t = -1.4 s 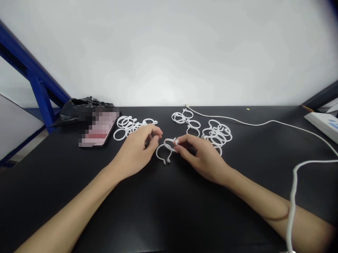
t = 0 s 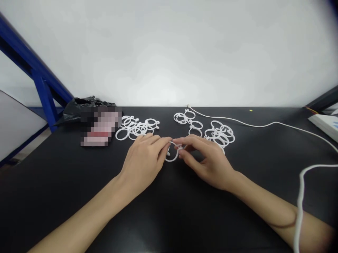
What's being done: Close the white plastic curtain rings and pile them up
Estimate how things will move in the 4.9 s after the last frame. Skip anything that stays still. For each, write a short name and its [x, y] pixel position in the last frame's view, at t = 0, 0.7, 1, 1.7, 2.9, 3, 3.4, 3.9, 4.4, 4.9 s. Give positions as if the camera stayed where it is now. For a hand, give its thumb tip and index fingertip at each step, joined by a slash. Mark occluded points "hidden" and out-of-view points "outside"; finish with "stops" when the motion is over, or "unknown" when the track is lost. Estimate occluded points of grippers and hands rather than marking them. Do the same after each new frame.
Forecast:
white plastic curtain ring: [171, 152] [151, 126] hidden hidden hidden hidden hidden hidden hidden hidden
white plastic curtain ring: [162, 147] [162, 148] [165, 147] [174, 142] [140, 117] [137, 119] hidden hidden hidden hidden
white plastic curtain ring: [196, 125] [196, 125] [196, 125] [196, 125] [196, 126] [196, 125] [192, 123] [171, 136] [175, 145] [172, 145]
left hand: [167, 144]/[171, 142] [157, 131]/[153, 119] [138, 121]/[130, 111] [173, 150]/[174, 149] [141, 123]/[142, 123] [135, 120]/[137, 119] [164, 138]/[166, 135] [172, 142]/[173, 144] [167, 142]/[171, 143] [172, 144]/[172, 139]
right hand: [182, 152]/[173, 145] [176, 155]/[171, 139] [169, 157]/[167, 151] [182, 135]/[176, 147] [193, 132]/[193, 129] [193, 132]/[194, 133] [187, 136]/[184, 131] [178, 157]/[170, 157] [186, 145]/[180, 134] [183, 147]/[178, 143]

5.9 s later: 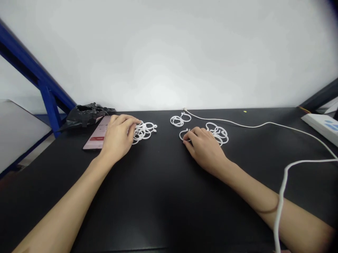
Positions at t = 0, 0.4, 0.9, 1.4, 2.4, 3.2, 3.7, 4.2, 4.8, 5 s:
white plastic curtain ring: [186, 136] [171, 140] [166, 148] [170, 147] [130, 125] hidden hidden hidden hidden hidden
white plastic curtain ring: [178, 122] [178, 122] [178, 122] [178, 122] [178, 122] [178, 131] [174, 150] [175, 146] [174, 143] [172, 149]
white plastic curtain ring: [176, 119] [176, 119] [176, 119] [176, 119] [176, 120] [176, 128] [165, 142] [163, 146] stops
left hand: [135, 124]/[141, 123] [168, 143]/[168, 145] [166, 147]/[169, 148] [172, 150]/[172, 153] [133, 127]/[134, 127] [168, 150]/[170, 150] [166, 151]/[165, 148] [169, 150]/[167, 144] [169, 147]/[171, 149] [167, 145]/[170, 144]
right hand: [185, 141]/[185, 139] [176, 147]/[175, 149] [173, 149]/[173, 145] [177, 142]/[175, 138] [181, 130]/[181, 122] [180, 137]/[181, 137] [179, 157]/[180, 158] [181, 147]/[181, 149] [176, 156]/[176, 158] [181, 149]/[179, 144]

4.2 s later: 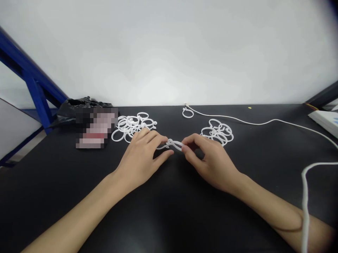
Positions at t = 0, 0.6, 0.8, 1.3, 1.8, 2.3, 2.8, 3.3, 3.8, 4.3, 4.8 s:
white plastic curtain ring: [177, 145] [176, 143] [173, 149] [171, 156] [161, 142] hidden hidden hidden hidden hidden hidden
white plastic curtain ring: [163, 145] [162, 143] [162, 143] [160, 141] [160, 141] [165, 148] [172, 150] [165, 154] [170, 148] [131, 117] hidden
white plastic curtain ring: [188, 113] [188, 113] [188, 113] [188, 113] [188, 113] [188, 113] [188, 113] [188, 113] [188, 113] [189, 112] [183, 120]
left hand: [170, 149]/[167, 142] [170, 146]/[173, 148] [168, 144]/[171, 143] [170, 147]/[174, 146] [168, 146]/[168, 132] [162, 141]/[161, 135] [169, 153]/[169, 149] [164, 145]/[167, 145] [173, 153]/[173, 140] [137, 116]/[132, 112] [147, 121]/[147, 116]
right hand: [183, 147]/[183, 149] [178, 156]/[178, 159] [184, 149]/[181, 144] [182, 154]/[175, 152] [179, 149]/[175, 137] [174, 150]/[172, 149] [180, 147]/[177, 144] [176, 156]/[167, 150] [181, 149]/[178, 149] [184, 122]/[186, 115] [184, 125]/[184, 126]

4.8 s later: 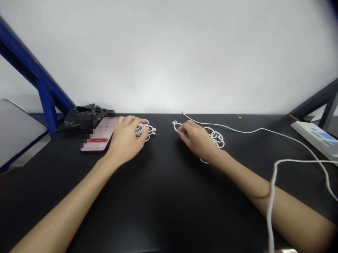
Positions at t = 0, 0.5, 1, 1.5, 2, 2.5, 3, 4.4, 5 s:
white plastic curtain ring: [179, 127] [167, 138] [172, 144] [173, 145] [135, 124] hidden hidden hidden hidden
white plastic curtain ring: hidden hidden hidden hidden hidden [210, 132] [198, 141] [168, 153] [167, 148]
left hand: [148, 128]/[147, 123] [169, 143]/[171, 145] [175, 151]/[174, 155] [173, 152]/[176, 151] [138, 127]/[139, 127] [155, 140]/[158, 136] [172, 159]/[176, 151] [175, 156]/[174, 151] [173, 155]/[171, 139]
right hand: [180, 132]/[180, 133] [175, 153]/[176, 139] [180, 147]/[176, 143] [181, 145]/[179, 145] [202, 129]/[202, 129] [208, 127]/[208, 132] [197, 141]/[192, 139] [167, 155]/[164, 144] [177, 148]/[170, 139]

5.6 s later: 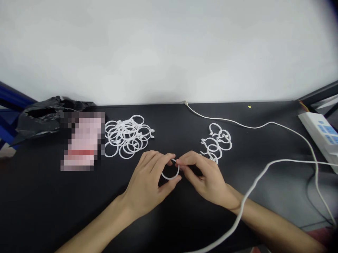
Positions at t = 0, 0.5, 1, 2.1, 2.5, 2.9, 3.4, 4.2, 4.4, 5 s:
white plastic curtain ring: hidden hidden hidden [203, 138] [175, 163] [173, 164] [174, 165] hidden hidden hidden
white plastic curtain ring: hidden hidden hidden hidden [216, 153] [216, 153] [216, 153] [212, 150] [211, 149] [197, 145]
white plastic curtain ring: hidden hidden hidden hidden [220, 168] [220, 168] [220, 168] [220, 168] [213, 166] [206, 148]
left hand: [178, 173]/[176, 157] [177, 173]/[175, 157] [173, 170]/[173, 154] [158, 154]/[161, 139] [168, 165]/[174, 161] [172, 171]/[173, 173] [175, 175]/[174, 173] [139, 142]/[137, 141] [141, 142]/[137, 143] [155, 156]/[161, 150]
right hand: [182, 167]/[178, 167] [182, 166]/[176, 164] [182, 165]/[177, 161] [201, 149]/[198, 145] [185, 173]/[175, 171] [185, 172]/[176, 161] [186, 168]/[181, 167] [206, 142]/[213, 140] [201, 148]/[205, 142] [199, 153]/[197, 139]

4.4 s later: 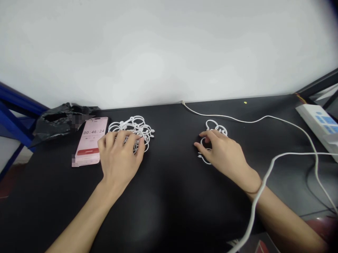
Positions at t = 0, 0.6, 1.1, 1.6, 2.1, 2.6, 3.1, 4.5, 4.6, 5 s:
white plastic curtain ring: [207, 143] [191, 137] [170, 157] [167, 164] [169, 165] [169, 165] hidden hidden hidden hidden
white plastic curtain ring: [207, 156] [199, 140] stops
left hand: [141, 139]/[139, 140] [155, 150]/[159, 144] [169, 164]/[172, 164] [159, 154]/[164, 153] [170, 163]/[172, 152] [175, 171]/[175, 155] [141, 134]/[134, 121] [110, 130]/[94, 114] [109, 132]/[95, 116] [112, 127]/[95, 118]
right hand: [198, 143]/[202, 137] [195, 146]/[191, 132] [182, 161]/[178, 147] [179, 168]/[173, 157] [182, 165]/[176, 163] [183, 167]/[178, 168] [188, 146]/[185, 139] [189, 144]/[188, 136] stops

